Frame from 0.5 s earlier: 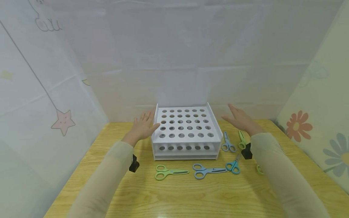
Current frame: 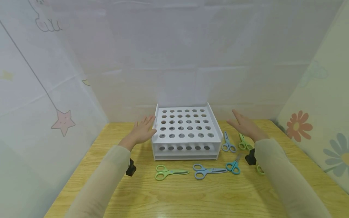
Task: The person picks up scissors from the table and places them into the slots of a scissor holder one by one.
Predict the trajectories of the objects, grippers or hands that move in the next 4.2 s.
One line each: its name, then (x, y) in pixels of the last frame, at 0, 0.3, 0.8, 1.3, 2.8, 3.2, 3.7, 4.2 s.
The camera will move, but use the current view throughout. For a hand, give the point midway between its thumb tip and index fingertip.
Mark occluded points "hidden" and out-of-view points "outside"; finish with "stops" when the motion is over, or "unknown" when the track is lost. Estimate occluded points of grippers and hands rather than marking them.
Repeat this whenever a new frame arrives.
right hand: (235, 115) (235, 119) (236, 124) (237, 130) (236, 144) (235, 148) (235, 152) (236, 152)

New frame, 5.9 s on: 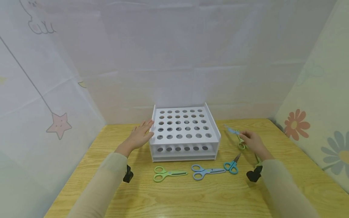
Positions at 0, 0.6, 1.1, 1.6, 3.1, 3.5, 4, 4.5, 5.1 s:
small light blue scissors: (233, 131) (237, 123) (236, 116) (232, 109) (219, 107) (217, 110) (215, 113) (213, 117) (210, 119)
right hand: (244, 135) (246, 127) (247, 121) (245, 114) (236, 106) (233, 107) (231, 108) (227, 110) (222, 114)

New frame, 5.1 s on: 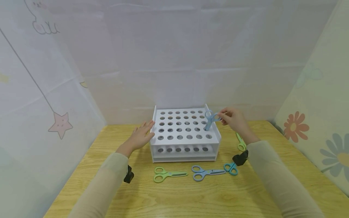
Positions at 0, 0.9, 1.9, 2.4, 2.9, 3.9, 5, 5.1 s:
small light blue scissors: (210, 121) (207, 125) stops
right hand: (222, 115) (217, 120) (216, 123) (216, 123) (218, 121) (232, 115) (245, 119) (246, 120)

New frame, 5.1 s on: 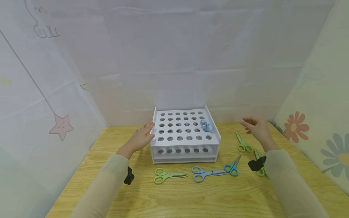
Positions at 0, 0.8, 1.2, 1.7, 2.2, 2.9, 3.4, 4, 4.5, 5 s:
light green scissors: (243, 144) (243, 144) (243, 144) (243, 144) (243, 144) (242, 143) (242, 144) (243, 141) (246, 135) (244, 128)
right hand: (246, 121) (251, 129) (253, 135) (253, 141) (252, 145) (251, 150) (252, 151) (253, 146) (254, 138) (253, 130)

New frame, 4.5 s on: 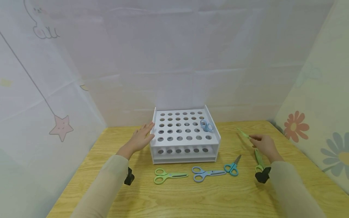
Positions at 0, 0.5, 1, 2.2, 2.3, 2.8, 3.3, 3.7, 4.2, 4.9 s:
light green scissors: (245, 135) (244, 128) (240, 121) (227, 108) (225, 107) (218, 107) (211, 109) (206, 111) (202, 114) (197, 119)
right hand: (254, 138) (253, 130) (250, 123) (239, 110) (238, 110) (231, 108) (224, 108) (220, 109) (215, 111) (209, 113)

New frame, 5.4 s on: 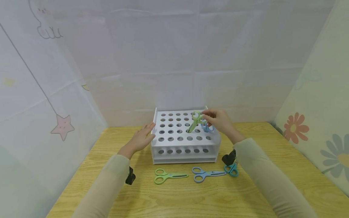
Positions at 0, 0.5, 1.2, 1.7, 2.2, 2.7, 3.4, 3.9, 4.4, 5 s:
light green scissors: (195, 122) (193, 123) (191, 126) (190, 128) stops
right hand: (206, 116) (202, 117) (198, 121) (197, 123) (198, 124) (203, 122) (215, 117) (225, 118) (234, 121) (242, 127)

